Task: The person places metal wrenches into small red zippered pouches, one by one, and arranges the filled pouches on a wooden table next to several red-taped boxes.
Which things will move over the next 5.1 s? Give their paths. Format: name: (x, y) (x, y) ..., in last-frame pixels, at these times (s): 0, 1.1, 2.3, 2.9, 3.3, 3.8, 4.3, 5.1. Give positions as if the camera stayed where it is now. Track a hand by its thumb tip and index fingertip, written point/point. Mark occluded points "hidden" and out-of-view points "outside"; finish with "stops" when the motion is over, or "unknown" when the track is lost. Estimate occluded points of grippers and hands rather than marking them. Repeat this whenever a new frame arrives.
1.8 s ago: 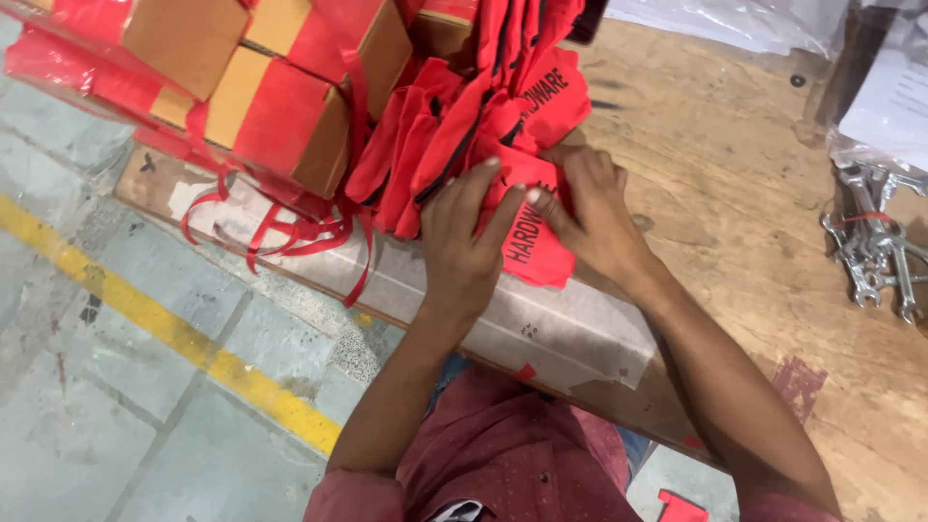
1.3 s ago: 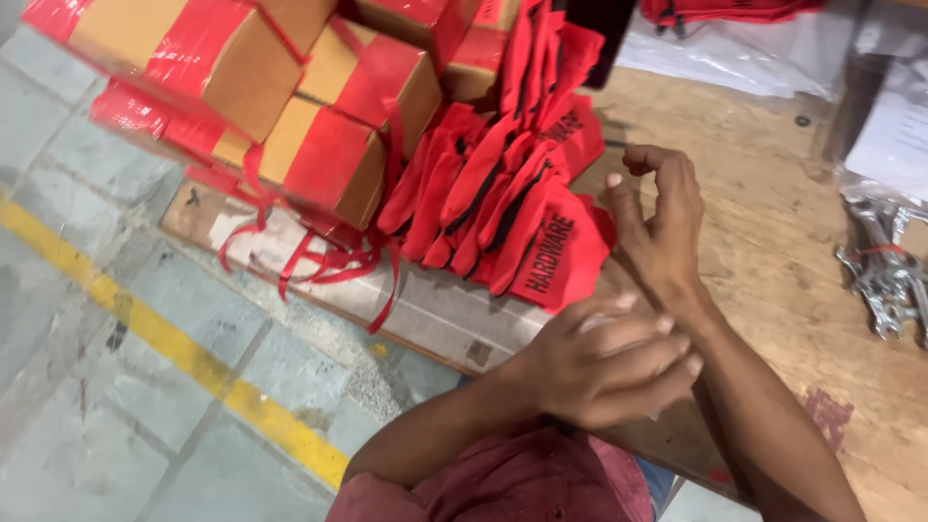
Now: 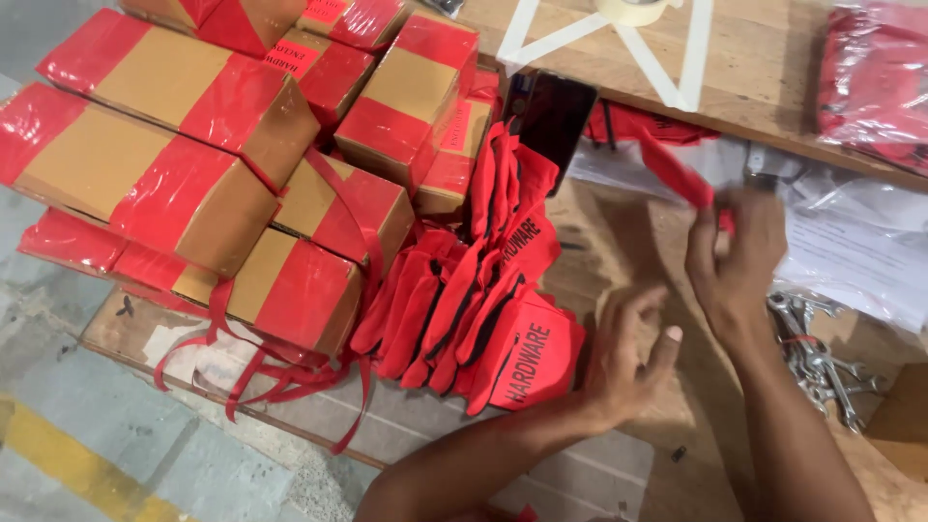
red zippered HARDWARE pouch: (682, 177) (701, 393) (681, 422) (652, 385) (681, 362) (687, 329) (688, 332) (695, 339)
left hand: (676, 331)/(659, 287) (668, 352)/(673, 338) (658, 346)/(661, 325) (632, 323)/(636, 308) (659, 354)/(656, 338) (669, 364)/(661, 334) (664, 359)/(656, 321) (667, 356)/(662, 351)
right hand: (711, 208)/(716, 206) (731, 327)/(728, 332) (687, 377)/(679, 346) (661, 389)/(656, 366) (676, 348)/(681, 345) (682, 364)/(694, 346) stops

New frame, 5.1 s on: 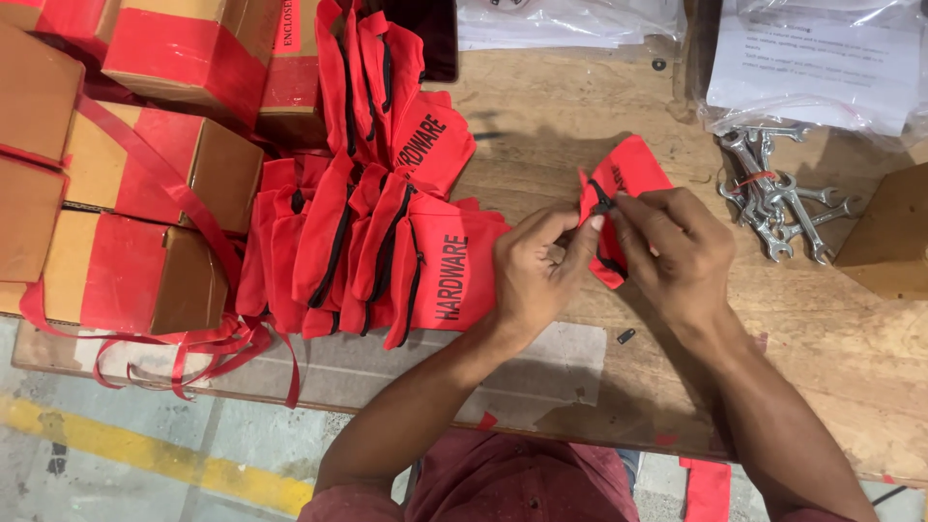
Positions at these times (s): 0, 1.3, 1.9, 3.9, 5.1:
red zippered HARDWARE pouch: (624, 196) (647, 217) (648, 218) (657, 218) (620, 217)
small silver open-ended wrench: hidden hidden (762, 152) hidden (630, 198)
left hand: (594, 223)/(588, 218) (588, 214)/(579, 222) (588, 215)/(580, 219) (606, 208)/(598, 209) (600, 208)/(595, 193)
right hand: (618, 225)/(619, 199) (782, 157)/(775, 122) (757, 168)/(778, 157) (901, 210)/(896, 220) (662, 170)/(649, 150)

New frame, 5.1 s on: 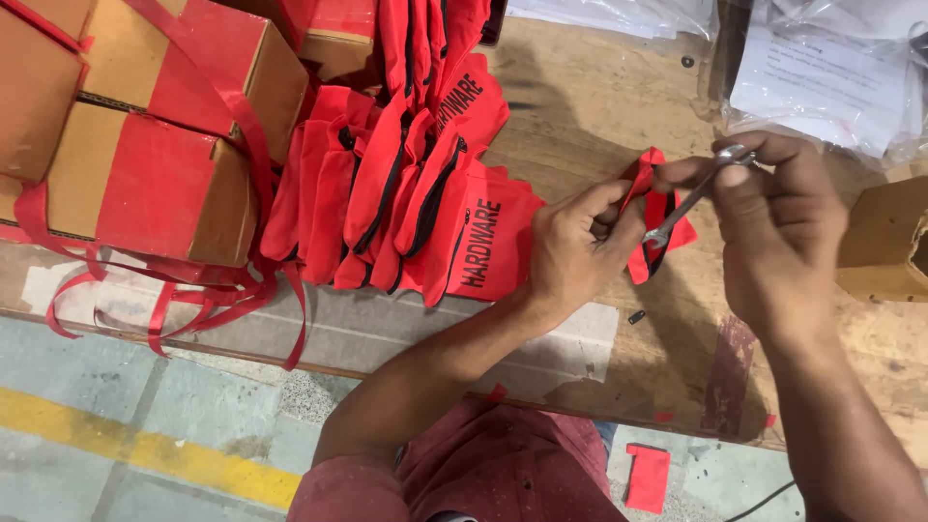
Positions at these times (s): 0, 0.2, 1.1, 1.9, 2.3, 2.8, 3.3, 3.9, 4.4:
red zippered HARDWARE pouch: (660, 218) (657, 215) (650, 216) (650, 218) (652, 218) (651, 218) (653, 214) (684, 204) (690, 205)
small silver open-ended wrench: (693, 197) (702, 197) (695, 201) (776, 247) (798, 301) (790, 312) (795, 283) (766, 251) (771, 262)
left hand: (641, 206)/(638, 191) (636, 205)/(633, 186) (638, 204)/(634, 192) (633, 205)/(630, 195) (628, 208)/(626, 199) (629, 207)/(628, 196) (629, 207)/(629, 194) (643, 227)/(647, 200) (642, 235)/(652, 209)
right hand: (733, 173)/(721, 152) (733, 171)/(742, 161) (752, 170)/(747, 166) (801, 205)/(805, 208) (894, 235)/(880, 288) (882, 247)/(876, 308) (854, 244)/(859, 263) (728, 234)/(731, 250) (741, 240)/(749, 250)

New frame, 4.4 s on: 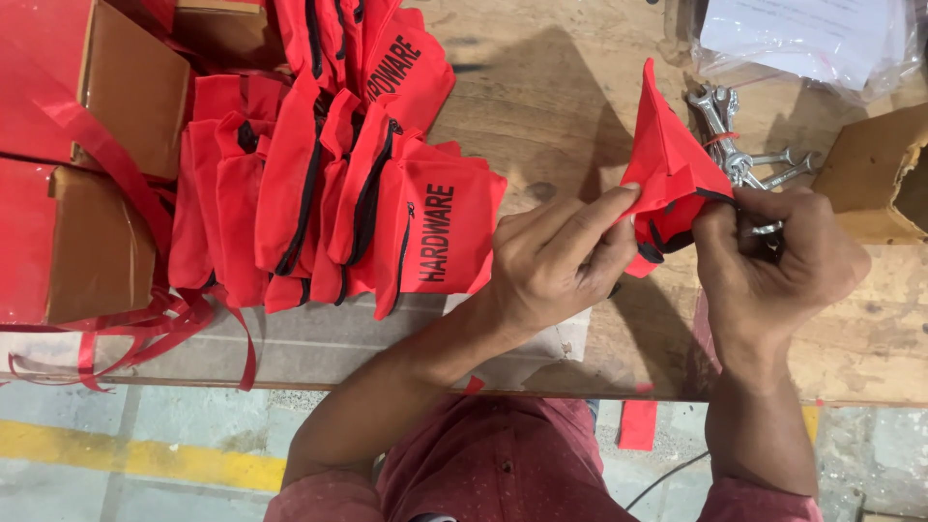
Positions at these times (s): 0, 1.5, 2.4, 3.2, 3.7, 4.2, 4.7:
red zippered HARDWARE pouch: (670, 171) (653, 156) (641, 153) (613, 150) (627, 153) (653, 152) (668, 161)
small silver open-ended wrench: (766, 228) (761, 319) (841, 452) hidden hidden hidden hidden
left hand: (616, 213)/(624, 185) (596, 169)/(595, 148) (585, 171)/(581, 166) (565, 169)/(563, 181) (579, 168)/(569, 174) (580, 174)/(579, 166) (599, 185)/(594, 169)
right hand: (731, 204)/(740, 216) (788, 338)/(737, 285) (864, 475)/(851, 467) (820, 359)/(827, 350) (837, 391)/(838, 383) (821, 364)/(855, 363) outside

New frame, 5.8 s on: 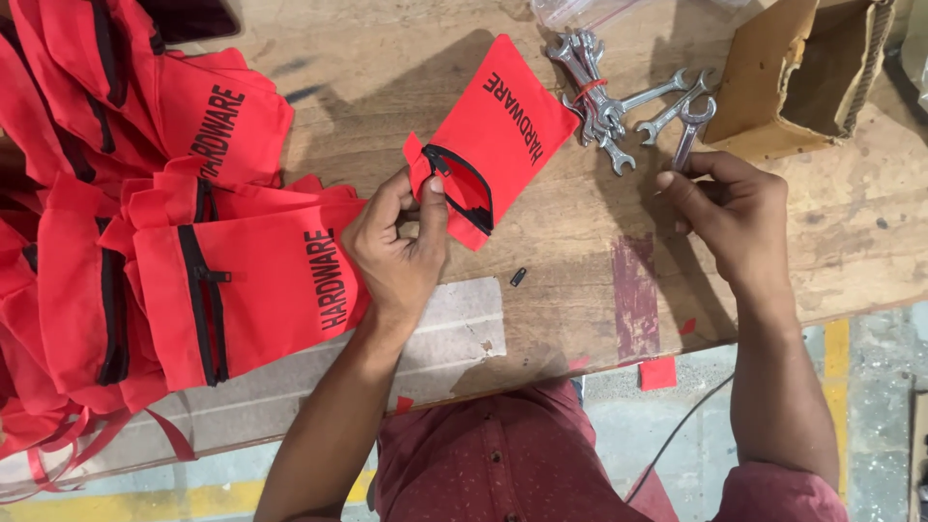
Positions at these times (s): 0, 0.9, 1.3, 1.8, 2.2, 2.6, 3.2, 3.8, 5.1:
red zippered HARDWARE pouch: (493, 139) (513, 189) (511, 201) (490, 210) (473, 208) (519, 245) (402, 193) (338, 252) (338, 252)
small silver open-ended wrench: (686, 142) (622, 261) (590, 221) (596, 209) hidden hidden hidden hidden hidden
left hand: (435, 181)/(424, 167) (513, 231)/(493, 193) (506, 243)/(484, 202) (493, 249)/(471, 211) (481, 255)/(459, 222) (476, 263)/(475, 221) outside (567, 300)/(578, 276) (536, 235)/(538, 220)
right hand: (668, 178)/(670, 167) (636, 264)/(706, 236) (632, 222)/(636, 191) (671, 206)/(640, 178) (592, 255)/(563, 207) (550, 310)/(559, 252) (427, 301)/(411, 286) (763, 138)/(775, 104) (848, 22)/(853, 10)

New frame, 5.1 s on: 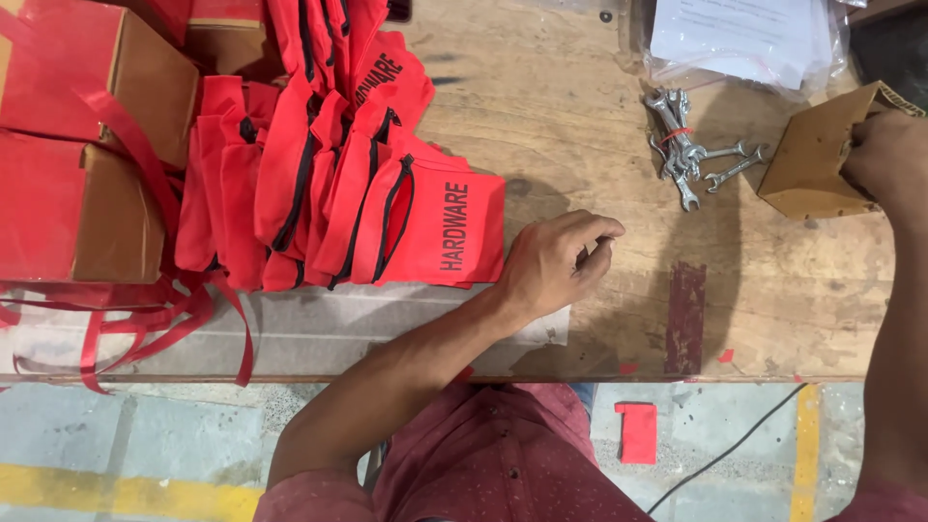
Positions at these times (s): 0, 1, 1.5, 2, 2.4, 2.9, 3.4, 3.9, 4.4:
small silver open-ended wrench: (737, 168) (737, 168) (733, 188) (732, 243) (697, 243) (661, 261) (608, 239) stops
left hand: (609, 244)/(615, 231) (617, 243)/(623, 227) (610, 237)/(618, 221) (610, 233)/(617, 217) (608, 232)/(616, 217) (621, 234)/(625, 205) (590, 214)/(601, 191) (583, 214)/(599, 196) (585, 217)/(609, 215)
right hand: (842, 154)/(846, 146) (819, 143)/(823, 127) (707, 228)/(711, 214) (703, 264)/(723, 253) (685, 273)/(705, 264) (652, 282)/(646, 278) (683, 231)/(641, 235) (668, 228)/(618, 233) (627, 267)/(615, 252)

